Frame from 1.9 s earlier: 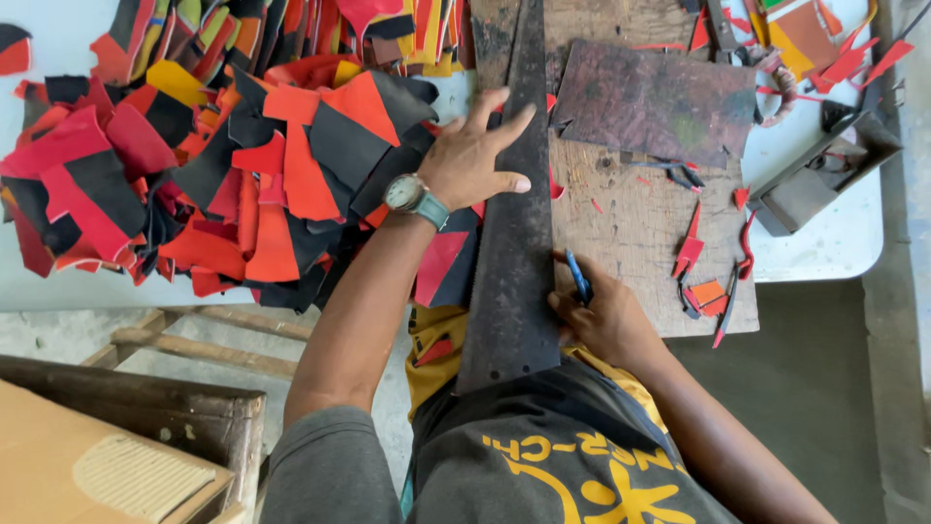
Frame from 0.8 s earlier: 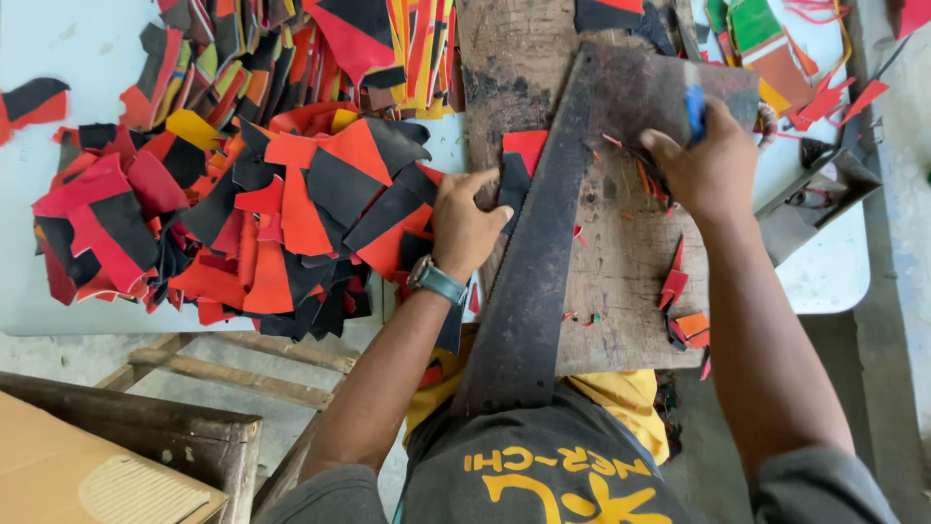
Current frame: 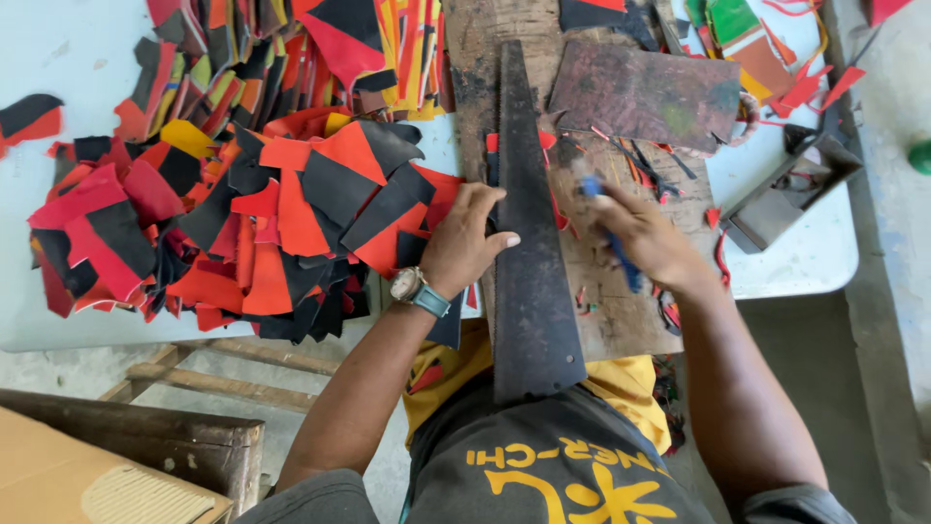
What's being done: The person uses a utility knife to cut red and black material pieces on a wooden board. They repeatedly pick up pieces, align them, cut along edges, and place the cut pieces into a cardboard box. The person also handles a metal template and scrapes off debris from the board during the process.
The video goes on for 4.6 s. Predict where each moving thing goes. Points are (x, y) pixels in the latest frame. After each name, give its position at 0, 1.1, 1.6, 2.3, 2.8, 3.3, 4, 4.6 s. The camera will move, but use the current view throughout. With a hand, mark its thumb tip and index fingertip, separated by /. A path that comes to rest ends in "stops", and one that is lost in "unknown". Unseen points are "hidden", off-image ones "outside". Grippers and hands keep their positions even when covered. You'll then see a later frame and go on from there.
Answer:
dark metal saw blade: (529, 247) (539, 218) (539, 218) (539, 218) (539, 218) (689, 318) (660, 265) (641, 259)
blue utility knife: (611, 233) (920, 268) hidden hidden (656, 396) (757, 381) (775, 372) (752, 373)
left hand: (518, 237)/(503, 190) (751, 261)/(745, 190) (751, 261)/(746, 199) (750, 260)/(744, 195) (499, 187)/(494, 176) (490, 220)/(497, 197) (497, 210)/(490, 208) (503, 234)/(488, 202)
right hand: (595, 209)/(591, 188) (835, 249)/(783, 211) (793, 254)/(772, 224) (823, 237)/(812, 211) (611, 387)/(618, 378) (753, 354)/(715, 324) (763, 351)/(738, 315) (734, 346)/(714, 312)

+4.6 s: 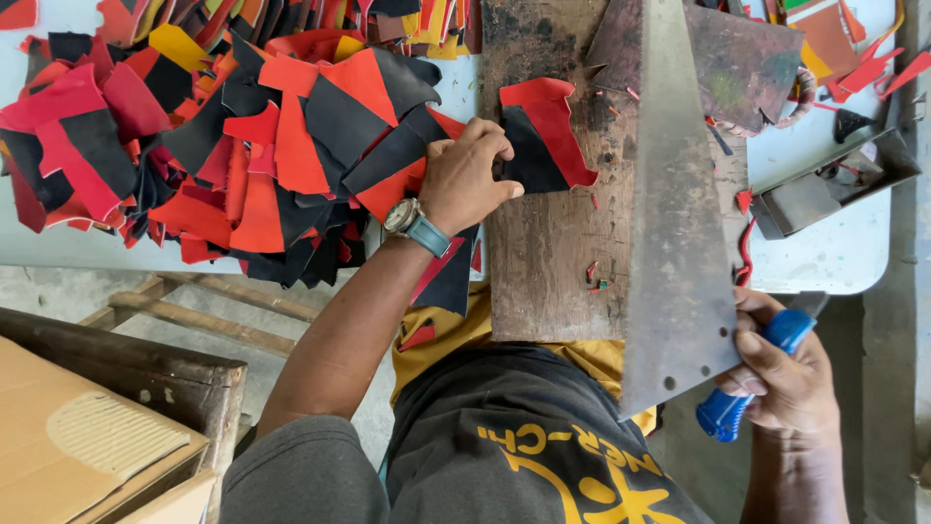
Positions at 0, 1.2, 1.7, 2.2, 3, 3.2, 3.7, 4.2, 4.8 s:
dark metal saw blade: (673, 233) (533, 215) (532, 220) (536, 219) (538, 213) stops
blue utility knife: (759, 367) (596, 350) (636, 364) (654, 322) (630, 152) (658, 180) (622, 381) (611, 377) (677, 241)
red, pink and black leather piece: (543, 137) (565, 146) (566, 145) (568, 148) (585, 159) (583, 152) (571, 147) (569, 139) (576, 147)
left hand: (517, 195)/(504, 159) (537, 180)/(538, 107) (540, 181)/(535, 112) (542, 178)/(537, 101) (557, 194)/(557, 85) (559, 190)/(559, 82) (544, 183)/(548, 81) stops
right hand: (745, 338)/(729, 301) (569, 358)/(585, 304) (629, 335)/(619, 304) (645, 280)/(633, 277) (599, 96)/(623, 108) (615, 143)/(644, 159) (584, 355)/(605, 354) (573, 353)/(580, 339) (666, 202)/(663, 213)

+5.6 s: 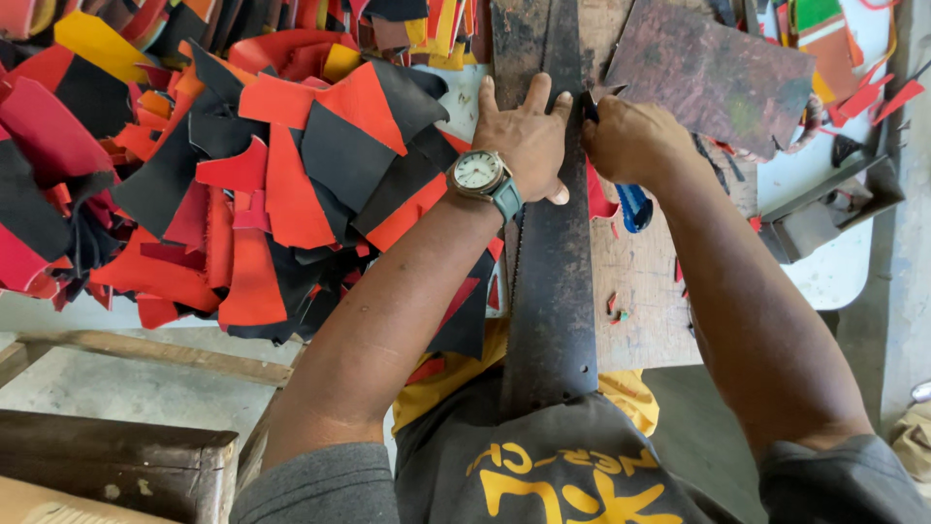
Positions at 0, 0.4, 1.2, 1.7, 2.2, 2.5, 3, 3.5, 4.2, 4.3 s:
dark metal saw blade: (553, 236) (554, 239) (550, 234) (552, 240) (534, 241) (522, 236) stops
blue utility knife: (623, 182) (633, 276) (630, 176) (632, 261) (774, 317) (880, 325) (923, 324) (866, 319) (866, 326) (875, 307)
red, pink and black leather piece: (594, 182) (590, 156) (593, 176) (587, 139) (571, 159) (561, 168) stops
left hand: (556, 204)/(559, 91) (559, 203)/(562, 89) (557, 201)/(559, 88) (559, 203)/(561, 90) (544, 194)/(550, 85) (533, 198)/(536, 95) stops
right hand: (586, 127)/(611, 135) (591, 211)/(612, 217) (593, 112)/(610, 117) (590, 198)/(610, 207) (750, 281)/(756, 240) (831, 259)/(810, 231) (833, 262)/(801, 235) (814, 268)/(783, 245) (811, 275)/(803, 241) (838, 277)/(840, 234)

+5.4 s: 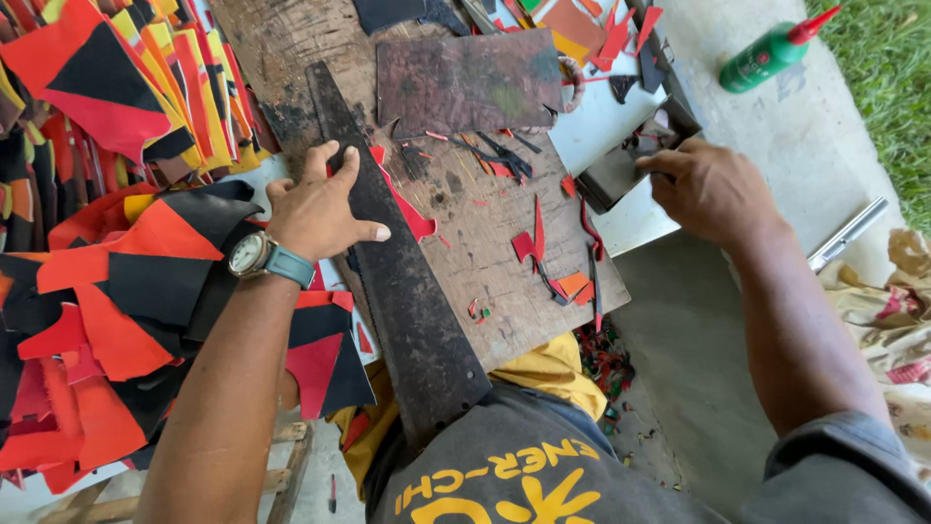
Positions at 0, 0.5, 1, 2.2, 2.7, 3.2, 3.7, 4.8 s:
blue utility knife: hidden (695, 138) (473, 204) (452, 187) (473, 240) (491, 260) (450, 187) (553, 331)
red, pink and black leather piece: (402, 198) (408, 191) (417, 193) (425, 196) (404, 163) (420, 186) (425, 196) (336, 177)
left hand: (385, 237)/(350, 152) (394, 232)/(357, 142) (405, 242)/(363, 138) (412, 245)/(368, 140) (414, 240)/(366, 138) (405, 236)/(363, 135) (406, 237)/(368, 139) (392, 237)/(341, 163)
right hand: (647, 190)/(634, 176) (666, 161)/(669, 138) (431, 171)/(438, 161) (403, 146)/(438, 150) (433, 197)/(464, 205) (464, 232)/(481, 228) (402, 146)/(424, 145) (514, 305)/(523, 308)

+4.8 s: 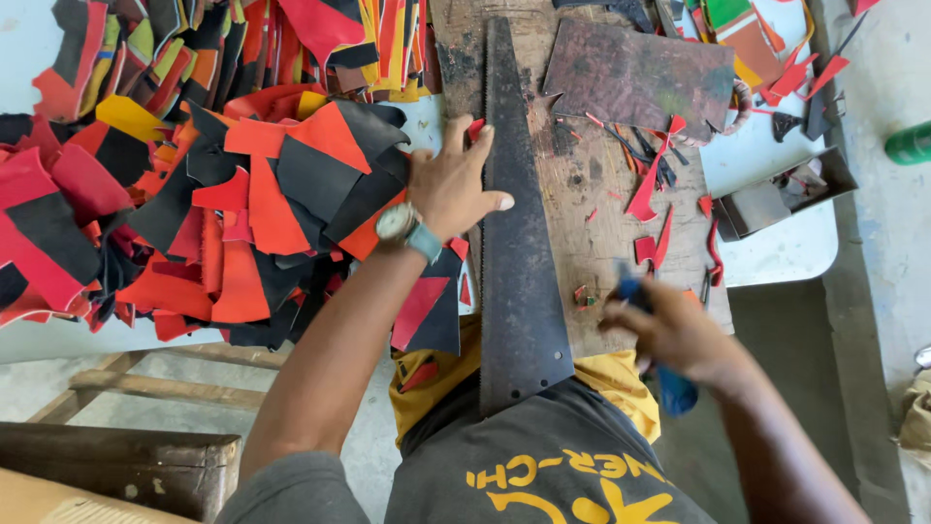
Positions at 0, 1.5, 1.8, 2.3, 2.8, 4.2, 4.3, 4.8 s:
dark metal saw blade: (518, 240) (529, 194) (527, 204) stops
blue utility knife: (655, 342) (610, 252) (584, 261) stops
red, pink and black leather piece: (476, 138) (449, 159) (471, 147) (510, 134) (510, 136) (535, 121) (547, 120) (535, 137)
green, brown and yellow pattern piece: (742, 36) (742, 36) (742, 36) (738, 24) (751, 64) (749, 74) (670, 99) (612, 135)
left hand: (507, 209)/(484, 126) (427, 130)/(420, 109) (449, 133)/(438, 96) (505, 141)/(496, 81) (511, 140)/(503, 88) (534, 123)/(528, 76) (542, 127)/(539, 80) (527, 145)/(522, 90)
right hand: (611, 308)/(613, 314) (574, 270)/(591, 228) (616, 183)/(652, 125) (703, 53)/(755, 27) (735, 91)/(773, 61) (732, 126)/(741, 63) (660, 142)/(667, 81) (609, 173)/(612, 121)

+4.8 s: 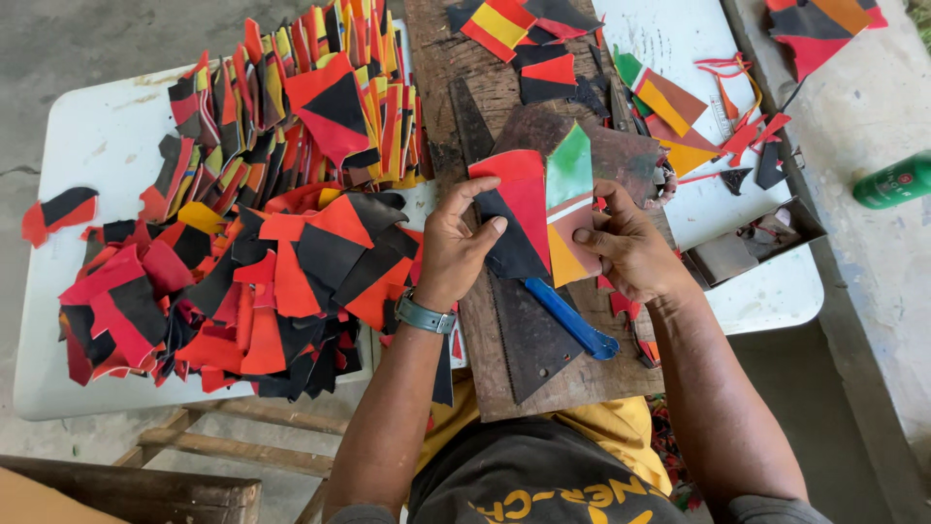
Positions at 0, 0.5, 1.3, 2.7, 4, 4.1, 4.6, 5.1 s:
dark metal saw blade: (515, 288) (515, 288) (515, 288) (519, 236) (531, 253) (531, 251) (521, 247) (509, 260)
blue utility knife: (569, 317) (569, 317) (569, 317) (606, 300) (610, 313) (612, 310) (599, 309) (633, 217)
red, pink and black leather piece: (511, 213) (528, 228) (398, 163) (300, 130) stops
green, brown and yellow pattern piece: (572, 207) (551, 182) (408, 108) hidden hidden hidden hidden hidden
black leather piece with orange triangle: (340, 236) (340, 236) (340, 236) (340, 236) (351, 216) (324, 206) (288, 195) (394, 203)
left hand: (503, 220)/(494, 177) (528, 241)/(517, 200) (407, 169)/(392, 134) (540, 397)/(517, 319) (339, 219)/(322, 205) (314, 207)/(299, 199) (266, 208)/(257, 198) (393, 223)/(379, 187)
right hand: (584, 238)/(581, 193) (540, 216)/(527, 201) (490, 219)/(497, 167) (584, 321)/(608, 316) (593, 328)/(610, 322) (590, 327)/(607, 321) (580, 323)/(597, 318) (602, 262)/(633, 220)

